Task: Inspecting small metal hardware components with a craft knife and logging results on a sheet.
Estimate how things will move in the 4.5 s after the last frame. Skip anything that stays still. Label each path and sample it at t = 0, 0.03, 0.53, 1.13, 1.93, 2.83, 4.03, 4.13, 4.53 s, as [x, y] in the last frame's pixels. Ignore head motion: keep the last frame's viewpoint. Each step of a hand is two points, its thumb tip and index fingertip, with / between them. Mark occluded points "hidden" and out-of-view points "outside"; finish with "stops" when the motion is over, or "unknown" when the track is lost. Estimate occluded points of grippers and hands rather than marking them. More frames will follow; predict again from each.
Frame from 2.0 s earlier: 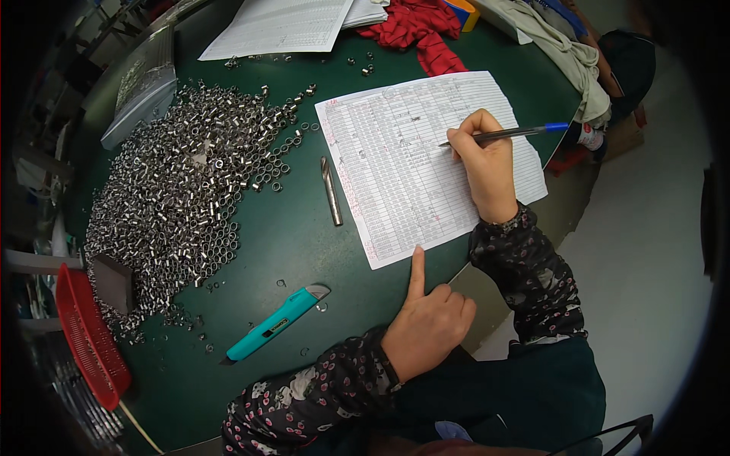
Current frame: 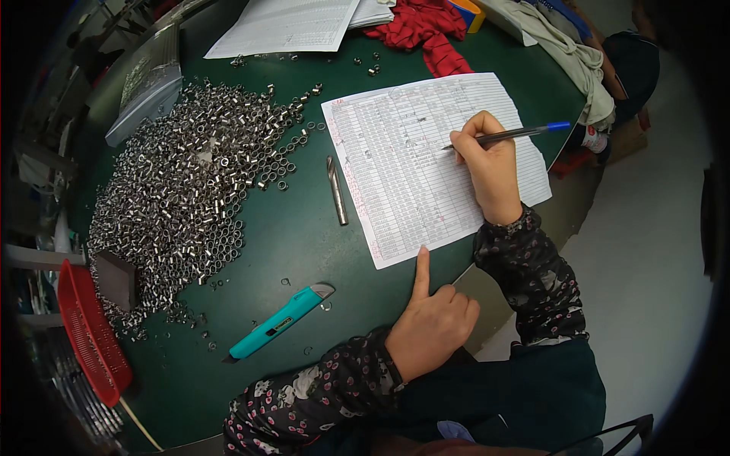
ballpoint pen with blue cap: [508, 135] [508, 134] [508, 135] [506, 132] [509, 100] [593, 337] hidden hidden hidden
left hand: [459, 314]/[454, 314] [459, 314]/[455, 314] [458, 313]/[455, 313] [458, 308]/[453, 312] [406, 365]/[390, 371] [221, 425]/[213, 426] [184, 391]/[172, 387] [185, 385]/[174, 383] [188, 430]/[185, 429]
right hand: [454, 137]/[464, 145] [454, 136]/[464, 145] [454, 137]/[463, 143] [453, 134]/[464, 141] [467, 95]/[473, 108] [556, 278]/[522, 249] [423, 93]/[419, 93] [444, 89]/[440, 90] [440, 107]/[437, 108]

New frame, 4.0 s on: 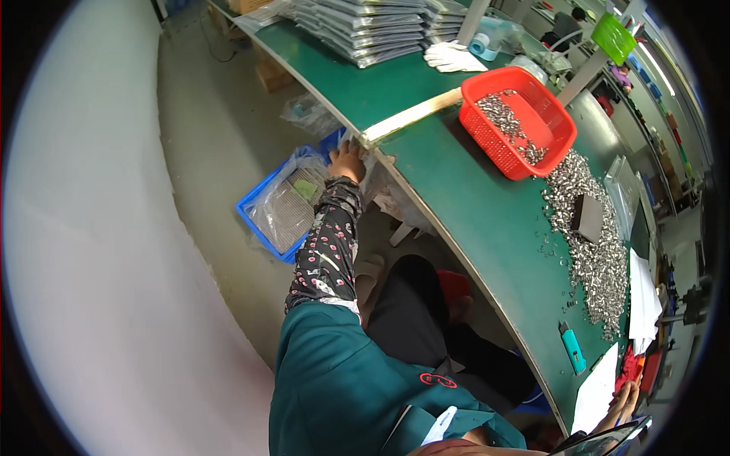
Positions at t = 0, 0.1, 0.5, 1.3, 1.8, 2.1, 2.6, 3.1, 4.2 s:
ballpoint pen with blue cap: hidden hidden hidden [569, 434] [566, 432] [566, 431] [574, 415] [572, 414] [578, 426]
small white paper slip: hidden hidden [323, 147] [561, 398] [578, 408] [579, 407] [576, 403] [570, 405] [584, 412]
left hand: [358, 163]/[359, 146] [357, 162]/[355, 146] [314, 156]/[311, 150] [566, 386]/[578, 376] [577, 385]/[586, 384] [574, 391]/[581, 391] [538, 420]/[565, 415] [542, 410]/[562, 407] [534, 433]/[541, 432]
right hand: [631, 378]/[628, 376] [629, 383]/[626, 382] [619, 384]/[616, 383] [570, 412]/[575, 403] [574, 417]/[581, 416] [572, 416]/[578, 418] [576, 403]/[584, 397] [572, 406]/[580, 404] [581, 417]/[587, 416]

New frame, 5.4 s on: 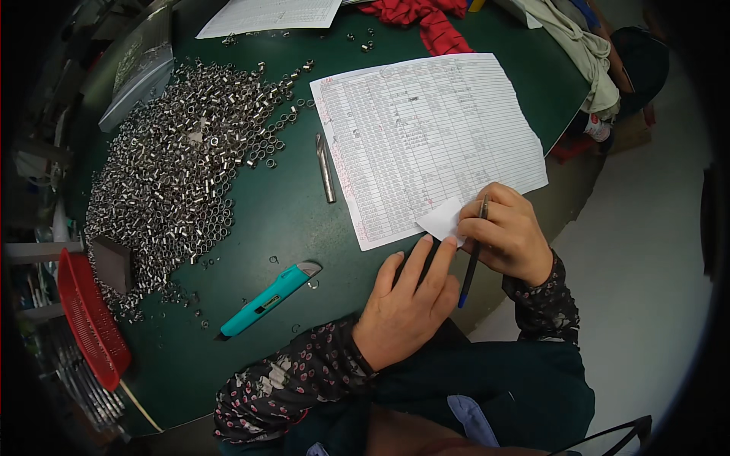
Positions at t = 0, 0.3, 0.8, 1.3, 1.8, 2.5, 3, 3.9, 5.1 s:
ballpoint pen with blue cap: [473, 253] [472, 255] [493, 232] [472, 210] [463, 204] [503, 188] [502, 177] [493, 173] [483, 176]
small white paper slip: [445, 221] [445, 222] [458, 220] [440, 211] stops
left hand: [443, 299]/[441, 283] [441, 295]/[443, 277] [443, 295]/[451, 275] [433, 293]/[437, 263] [430, 296]/[432, 254] [428, 290]/[432, 243] stops
right hand: [467, 241]/[468, 229] [463, 251]/[467, 230] [466, 226]/[483, 202] [460, 197]/[463, 188] [450, 190]/[454, 183] [496, 171]/[453, 170] [475, 166]/[449, 189] [435, 190]/[445, 187] [426, 195]/[436, 193]

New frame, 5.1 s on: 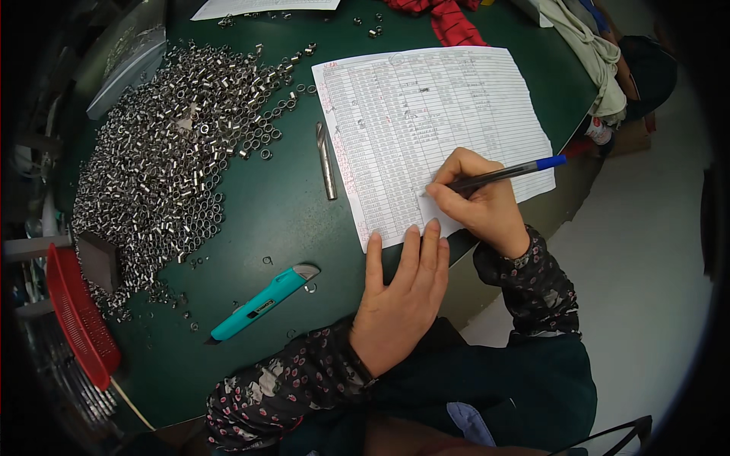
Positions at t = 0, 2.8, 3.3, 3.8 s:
ballpoint pen with blue cap: [494, 176] [500, 174] [502, 176] [512, 169]
right hand: [432, 193]/[442, 191] [438, 189]/[451, 191] [440, 188]/[453, 191] [450, 179]/[462, 182]

